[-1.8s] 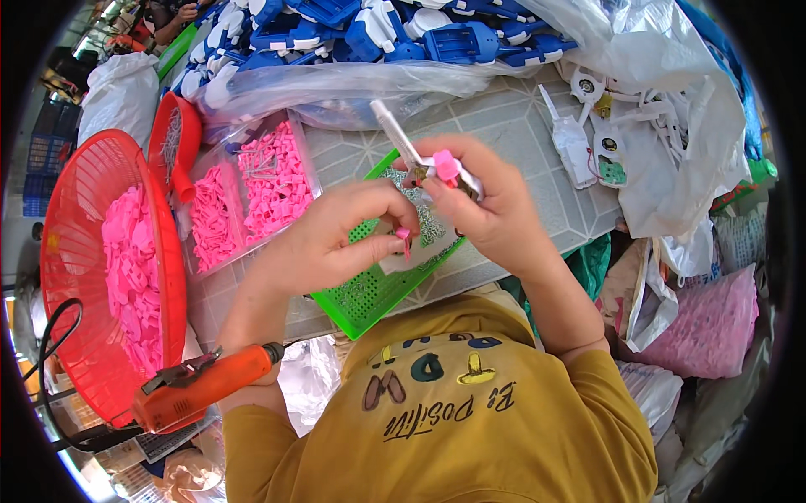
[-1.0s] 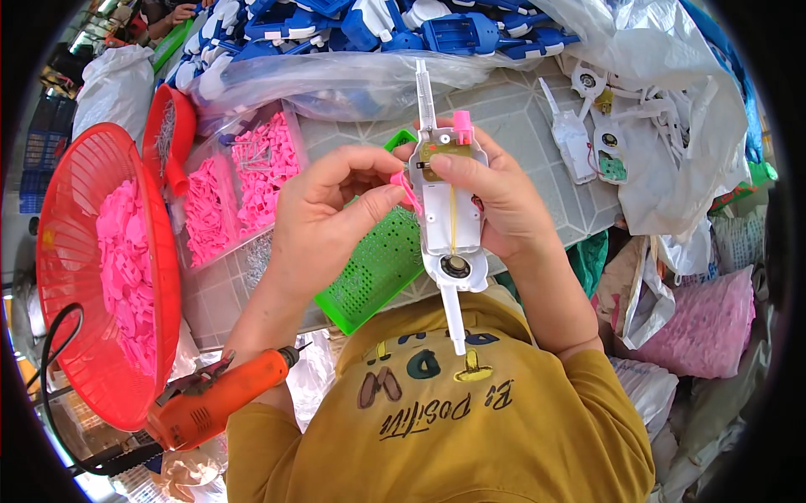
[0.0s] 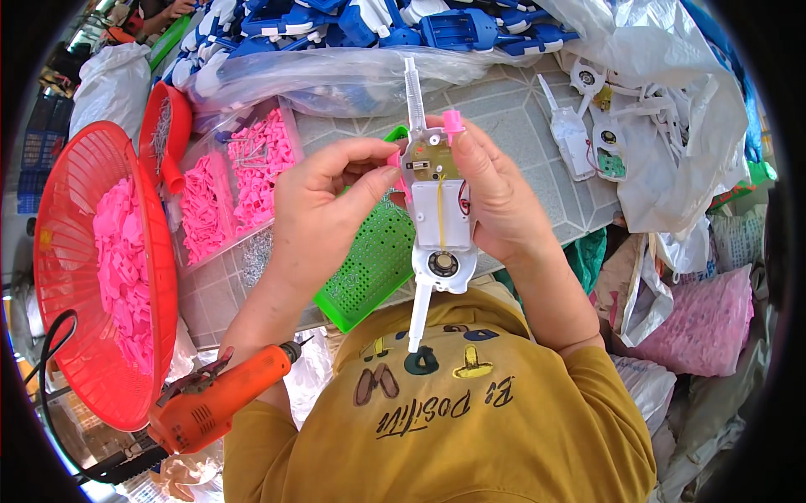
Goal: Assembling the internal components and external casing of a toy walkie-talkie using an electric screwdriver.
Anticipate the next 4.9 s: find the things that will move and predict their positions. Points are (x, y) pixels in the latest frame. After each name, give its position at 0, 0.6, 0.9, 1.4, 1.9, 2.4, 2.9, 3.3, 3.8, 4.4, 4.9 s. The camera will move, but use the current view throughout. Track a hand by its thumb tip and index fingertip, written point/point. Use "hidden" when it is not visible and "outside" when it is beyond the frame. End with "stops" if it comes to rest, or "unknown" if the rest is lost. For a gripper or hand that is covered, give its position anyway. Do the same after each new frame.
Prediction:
white walkie-talkie body with circuit board: (438, 186) (436, 194) (432, 198) (434, 203) (432, 203) (452, 170) (454, 161) (447, 171) (443, 177) (426, 173) (422, 174)
white walkie-talkie cover with speaker: (442, 268) (439, 271) (430, 277) (419, 271) (425, 279) (428, 239) (391, 176) (396, 176) (400, 168) (396, 174) (392, 179)
small pink side button: (399, 174) (403, 178) (400, 179) (409, 165) (418, 152) (427, 139) (431, 129) (424, 141) (422, 148) hidden hidden
left hand: (389, 172)/(392, 150) (395, 177)/(400, 155) (393, 179)/(392, 160) (399, 175)/(398, 161) (395, 177)/(393, 165) (408, 231)/(409, 151) (412, 230)/(374, 141) (396, 217)/(392, 147) (406, 205)/(388, 139) (395, 216)/(399, 155) (394, 222)/(394, 162)
right hand: (453, 130)/(417, 125) (459, 131)/(416, 136) (456, 133)/(414, 137) (463, 138)/(412, 142) (464, 136)/(415, 148) (496, 100)/(431, 122) (480, 106)/(441, 111) (441, 141)/(444, 113) (436, 162)/(436, 123) (423, 164)/(423, 129) (422, 163)/(420, 131)

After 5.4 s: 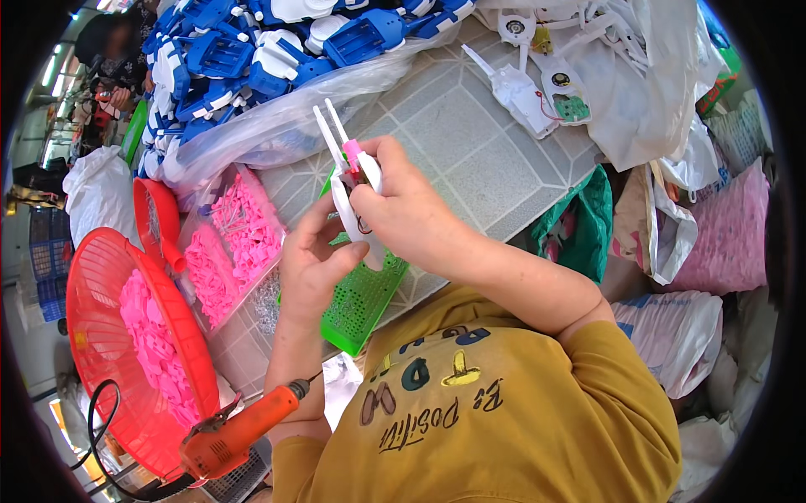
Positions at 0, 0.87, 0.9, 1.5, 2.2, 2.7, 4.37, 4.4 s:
white walkie-talkie body with circuit board: (366, 192) (360, 198) (360, 197) (367, 213) (388, 205) (381, 210) (383, 217) (383, 218)
white walkie-talkie cover with speaker: (345, 207) (339, 197) (340, 197) (353, 214) (309, 220) (318, 212) (374, 287) (374, 288)
left hand: (357, 247)/(343, 188) (360, 259)/(345, 206) (360, 260)/(345, 208) (373, 257)/(342, 193) (334, 262)/(313, 183) (369, 223)/(311, 174) (344, 205)/(336, 193) (345, 205)/(337, 193)
right hand: (360, 187)/(354, 158) (332, 211)/(352, 166) (331, 213)/(352, 167) (362, 181)/(356, 172) (389, 153)/(364, 155) (370, 198)/(357, 166) (370, 229)/(357, 176) (371, 229)/(358, 176)

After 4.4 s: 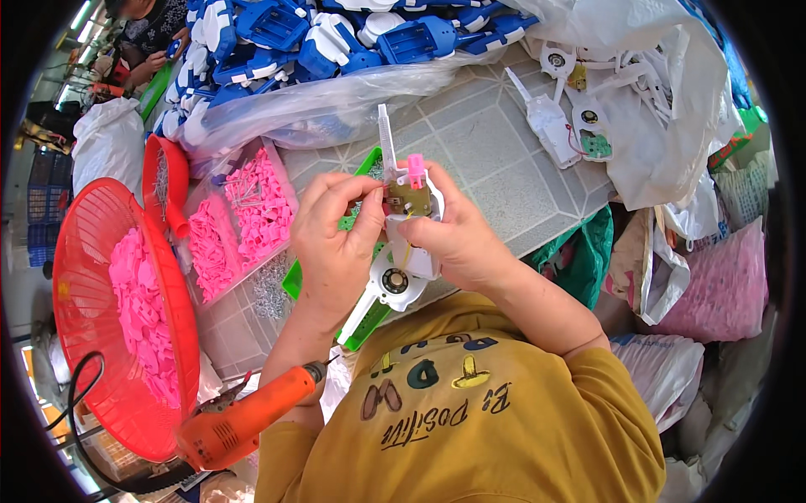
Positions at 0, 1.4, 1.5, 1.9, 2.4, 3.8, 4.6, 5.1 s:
white walkie-talkie body with circuit board: (414, 216) (410, 230) (410, 229) (432, 201) (440, 205) (422, 223) stops
white walkie-talkie cover with speaker: (394, 283) (400, 294) (400, 294) (396, 263) (403, 276) (400, 287) (409, 293) (413, 291)
small pink side button: hidden (380, 219) (380, 219) (397, 177) (404, 187) (385, 202) (386, 206) (391, 209)
left hand: (378, 198)/(372, 185) (372, 202)/(372, 198) (373, 202)/(373, 198) (394, 256)/(367, 192) (406, 267)/(376, 206) (388, 209)/(380, 188) (392, 214)/(383, 193) (393, 211)/(387, 195)
right hand: (403, 225)/(394, 172) (400, 234)/(383, 184) (399, 234)/(384, 183) (427, 193)/(407, 150) (445, 207)/(409, 149) (424, 226)/(392, 175) stops

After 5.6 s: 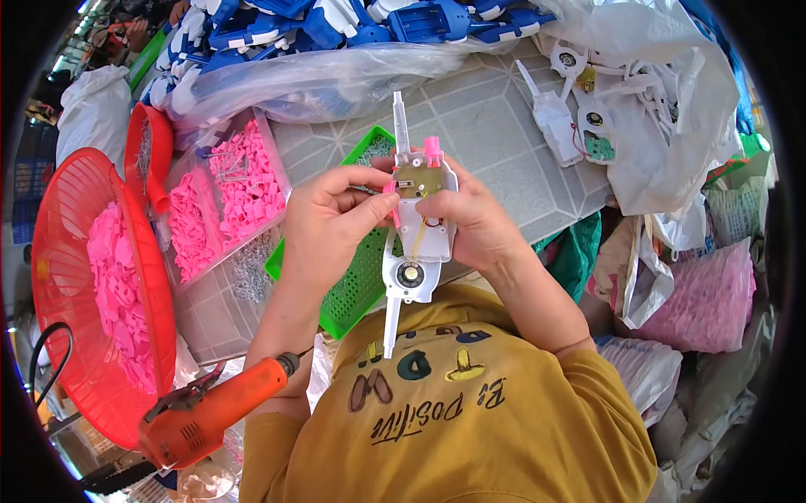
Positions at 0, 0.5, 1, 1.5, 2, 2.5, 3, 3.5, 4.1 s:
white walkie-talkie cover with speaker: (409, 277) (425, 295) (419, 294) (427, 293) (432, 291) (425, 293) (419, 295) (418, 293) (406, 273)
small pink side button: (392, 199) hidden hidden hidden (395, 189) (393, 183) (390, 186) (388, 179) (321, 186)
left hand: (388, 195)/(386, 182) (389, 207)/(390, 190) (389, 212)/(386, 193) (392, 209)/(392, 192) (396, 207)/(395, 199) (393, 211)/(394, 196) (393, 213)/(393, 200) (393, 209)/(390, 195) (344, 186)/(340, 161)
right hand: (427, 206)/(393, 156) (433, 215)/(393, 173) (424, 217)/(392, 175) (429, 217)/(398, 176) (426, 217)/(400, 172) (421, 224)/(399, 176) (418, 230)/(396, 173) (425, 219)/(392, 178) (422, 200)/(395, 156)

